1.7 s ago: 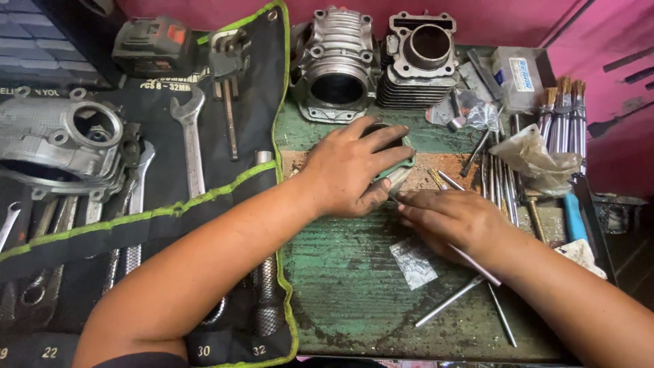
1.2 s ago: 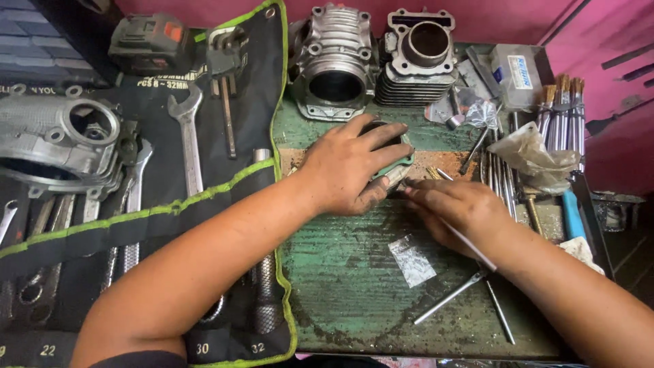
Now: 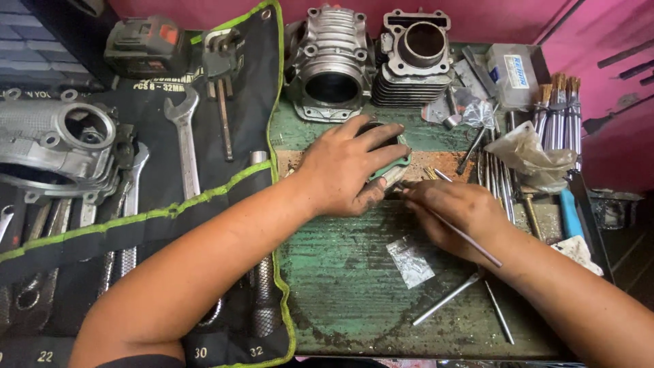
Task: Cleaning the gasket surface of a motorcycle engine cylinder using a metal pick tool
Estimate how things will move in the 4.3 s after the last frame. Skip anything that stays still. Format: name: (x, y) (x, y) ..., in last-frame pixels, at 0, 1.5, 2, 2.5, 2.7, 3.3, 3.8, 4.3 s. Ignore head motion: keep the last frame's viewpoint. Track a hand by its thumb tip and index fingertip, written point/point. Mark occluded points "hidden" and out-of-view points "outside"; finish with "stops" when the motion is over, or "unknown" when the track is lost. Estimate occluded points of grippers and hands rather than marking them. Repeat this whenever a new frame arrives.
right hand: (411, 208)/(409, 205) (409, 218)/(403, 216) (419, 204)/(416, 200) (409, 216)/(408, 211) (414, 215)/(409, 210) (407, 218)/(399, 214) (419, 197)/(415, 192) (422, 197)/(417, 190)

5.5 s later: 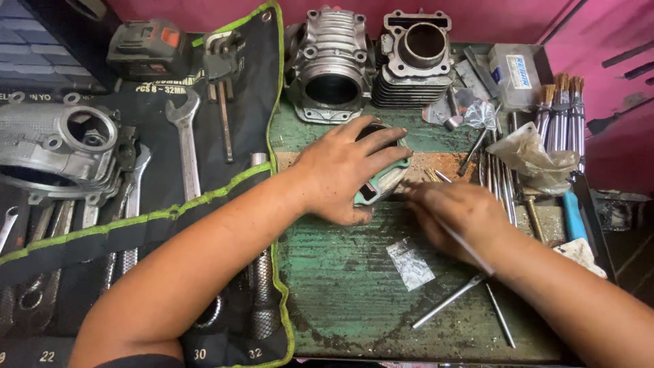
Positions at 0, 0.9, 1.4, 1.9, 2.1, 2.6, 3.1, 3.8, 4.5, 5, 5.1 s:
long metal pick tool: (449, 230) (473, 205) (436, 243) (440, 240) (437, 230) (437, 243) (445, 238) (456, 220) (468, 206) (456, 208) (454, 208)
left hand: (367, 214)/(407, 150) (366, 212)/(406, 149) (365, 212)/(406, 150) (373, 212)/(397, 153) (392, 207)/(397, 147) (366, 215)/(398, 148) (372, 217)/(402, 150) (366, 212)/(400, 151) (369, 193)/(405, 137) (369, 198)/(406, 145) (364, 196)/(405, 143)
right hand: (417, 211)/(415, 207) (434, 182)/(430, 173) (411, 224)/(409, 213) (414, 220)/(404, 212) (421, 211)/(411, 200) (417, 225)/(409, 219) (418, 222)/(409, 219) (424, 201)/(418, 196) (435, 188)/(432, 179) (431, 195)/(429, 186) (431, 192)/(426, 188)

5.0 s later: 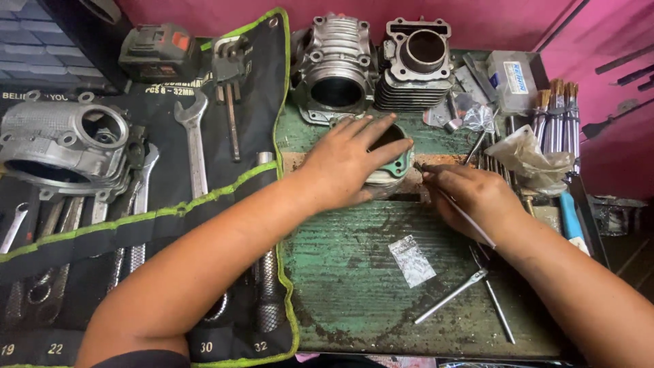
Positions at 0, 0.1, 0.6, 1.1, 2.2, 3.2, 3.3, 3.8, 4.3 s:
long metal pick tool: (456, 206) (454, 206) (433, 221) (440, 221) (444, 224) (444, 222) (440, 227) (446, 224) (437, 232)
left hand: (371, 196)/(408, 145) (366, 195)/(407, 143) (379, 198)/(403, 145) (375, 199)/(406, 133) (373, 202)/(407, 133) (378, 197)/(405, 126) stops
right hand: (432, 194)/(430, 185) (431, 191)/(427, 187) (416, 207)/(413, 193) (419, 211)/(411, 196) (416, 215)/(412, 205) (421, 209)/(418, 203) (417, 217)/(412, 206) (423, 216)/(421, 206) (415, 222)/(411, 210)

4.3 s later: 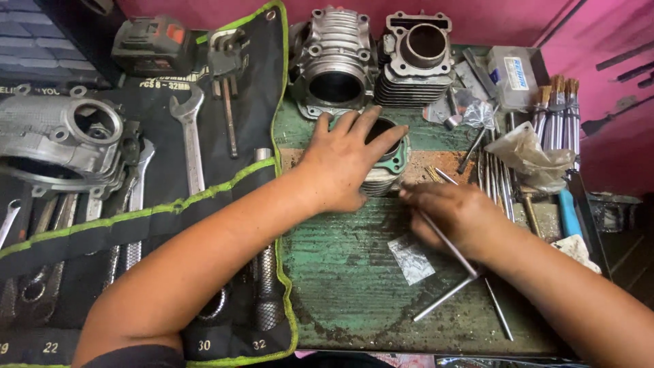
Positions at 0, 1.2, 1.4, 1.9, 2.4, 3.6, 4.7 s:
long metal pick tool: (436, 230) (442, 226) (444, 222) (439, 231) (441, 229) (424, 244) (432, 233)
left hand: (361, 197)/(403, 126) (381, 199)/(400, 118) (365, 206)/(400, 122) (371, 205)/(404, 126) (382, 211)/(407, 128) (375, 210)/(413, 139) (377, 202)/(410, 133)
right hand: (415, 220)/(410, 208) (417, 213)/(417, 204) (421, 211)/(416, 198) (414, 221)/(410, 214) (422, 215)/(414, 204) (410, 233)/(394, 205) (416, 221)/(404, 206)

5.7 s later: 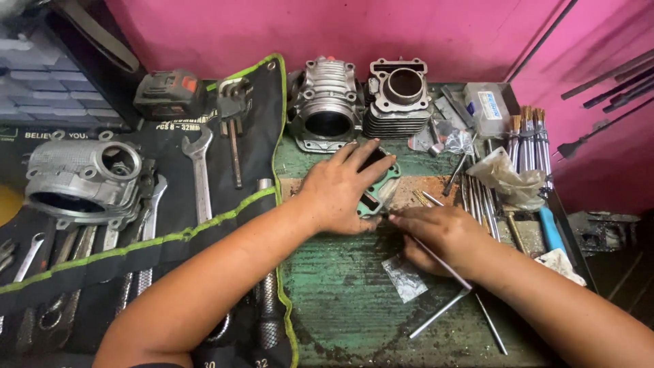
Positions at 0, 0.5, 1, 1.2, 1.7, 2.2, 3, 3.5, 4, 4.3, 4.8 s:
long metal pick tool: (428, 250) (428, 245) (430, 238) (435, 230) (435, 236) (437, 226) (435, 233) (432, 235) (456, 198) (446, 216) (435, 223)
right hand: (408, 244)/(398, 227) (410, 239)/(400, 224) (410, 233)/(400, 218) (416, 224)/(408, 211) (412, 229)/(401, 218) (414, 223)/(408, 210) (407, 224)/(402, 220) (408, 225)/(398, 212) (420, 190)/(413, 188) (407, 208)/(405, 209) (402, 217)/(399, 216)

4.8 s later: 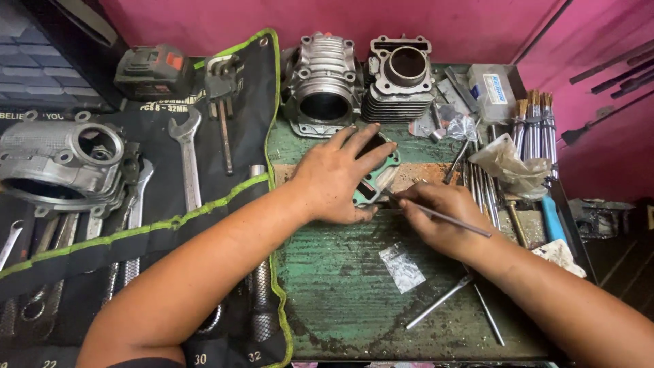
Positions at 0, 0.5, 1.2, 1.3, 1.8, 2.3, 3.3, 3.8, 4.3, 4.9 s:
long metal pick tool: (436, 214) (433, 215) (432, 218) (430, 222) (441, 212) (427, 227) (451, 187) (435, 218) (435, 215) (442, 208)
left hand: (371, 211)/(392, 144) (369, 211)/(391, 144) (369, 211)/(391, 144) (369, 212)/(391, 144) (368, 211)/(390, 145) (358, 211)/(389, 146) (355, 212)/(384, 140) (349, 207)/(386, 142) stops
right hand: (402, 207)/(398, 205) (396, 209)/(391, 206) (400, 206)/(395, 198) (403, 210)/(401, 204) (418, 198)/(415, 189) (401, 217)/(395, 210) (422, 178)/(413, 174) (403, 209)/(396, 203) (402, 207)/(398, 199) (406, 202)/(403, 199)

